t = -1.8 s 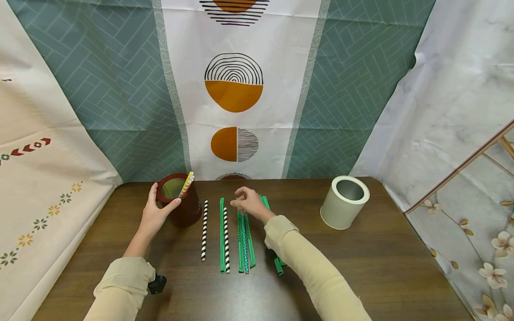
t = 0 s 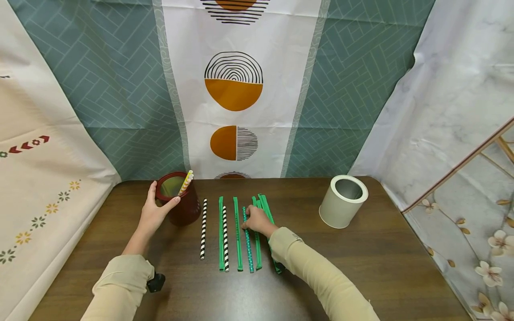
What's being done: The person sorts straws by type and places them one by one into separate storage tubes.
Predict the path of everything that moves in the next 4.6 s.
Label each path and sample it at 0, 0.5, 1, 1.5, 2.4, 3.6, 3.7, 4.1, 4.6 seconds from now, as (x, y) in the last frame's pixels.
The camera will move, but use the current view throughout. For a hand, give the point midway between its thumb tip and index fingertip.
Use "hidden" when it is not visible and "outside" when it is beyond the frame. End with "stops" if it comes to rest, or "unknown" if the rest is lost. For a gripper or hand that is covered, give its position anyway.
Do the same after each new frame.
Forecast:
teal polka-dot straw: (248, 239) (249, 236) (246, 223) (241, 204) (212, 167) (196, 173) (194, 174) (187, 183) (184, 187)
right hand: (241, 222) (240, 221) (237, 206) (234, 188) (218, 157) (201, 164) (200, 165) (194, 174) (203, 177)

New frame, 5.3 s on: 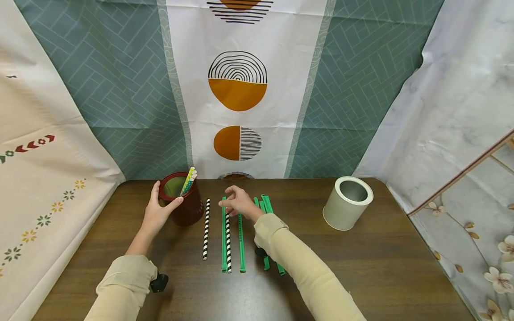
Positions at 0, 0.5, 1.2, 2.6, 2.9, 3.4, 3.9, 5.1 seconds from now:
black-and-white striped straw: (228, 239) (228, 239) (228, 239) (235, 234) (232, 225) (228, 201) (218, 176) (199, 170)
right hand: (218, 198) (222, 214) (223, 224) (226, 218) (224, 209) (223, 187) (222, 165) (202, 162)

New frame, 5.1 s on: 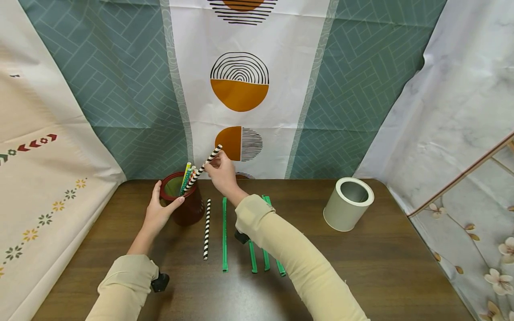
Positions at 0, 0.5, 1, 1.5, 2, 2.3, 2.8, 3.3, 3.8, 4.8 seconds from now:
black-and-white striped straw: (201, 170) (194, 179) (189, 186) stops
black-and-white striped straw: (207, 229) (207, 229) (207, 229) (207, 229) (207, 229) (207, 229) (208, 228) (214, 232) (216, 237) (217, 240)
right hand: (204, 162) (198, 174) (198, 177) (203, 193) (201, 215) (202, 224) (203, 228) (210, 234) stops

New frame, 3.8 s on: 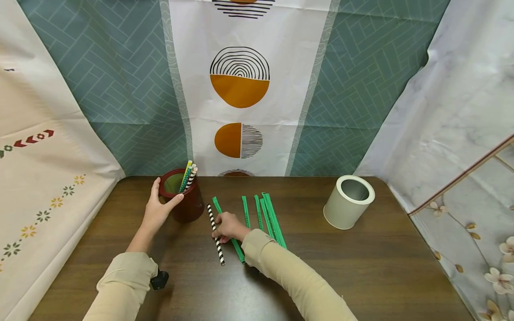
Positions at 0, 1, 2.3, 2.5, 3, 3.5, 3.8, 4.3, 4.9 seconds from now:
black-and-white striped straw: (215, 235) (216, 237) (213, 172) (214, 160) (207, 162) (197, 172) (193, 179) (180, 187) (180, 187)
right hand: (210, 231) (211, 233) (211, 169) (212, 158) (204, 160) (194, 170) (193, 175) (194, 181) (219, 186)

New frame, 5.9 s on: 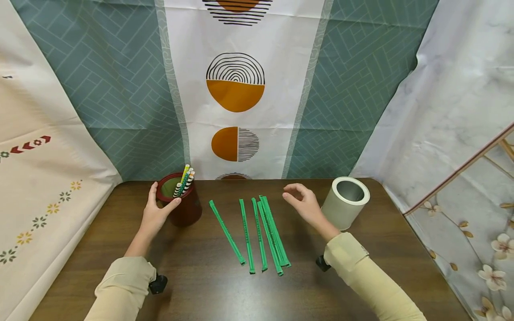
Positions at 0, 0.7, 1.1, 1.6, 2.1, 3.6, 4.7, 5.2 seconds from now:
right hand: (282, 192) (333, 183) (353, 187) (360, 193) (358, 193) (354, 199) stops

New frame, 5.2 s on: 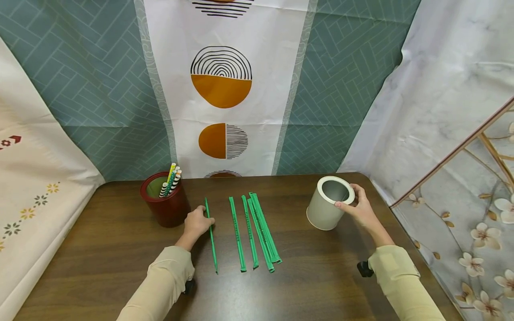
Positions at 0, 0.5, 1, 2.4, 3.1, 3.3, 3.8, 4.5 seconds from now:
green paper-wrapped straw: (211, 235) (219, 224) (235, 205) (288, 159) (307, 167) (310, 171) (324, 190) (325, 190)
left hand: (206, 214) (216, 204) (231, 187) (276, 148) (296, 158) (300, 164) (310, 173) (278, 179)

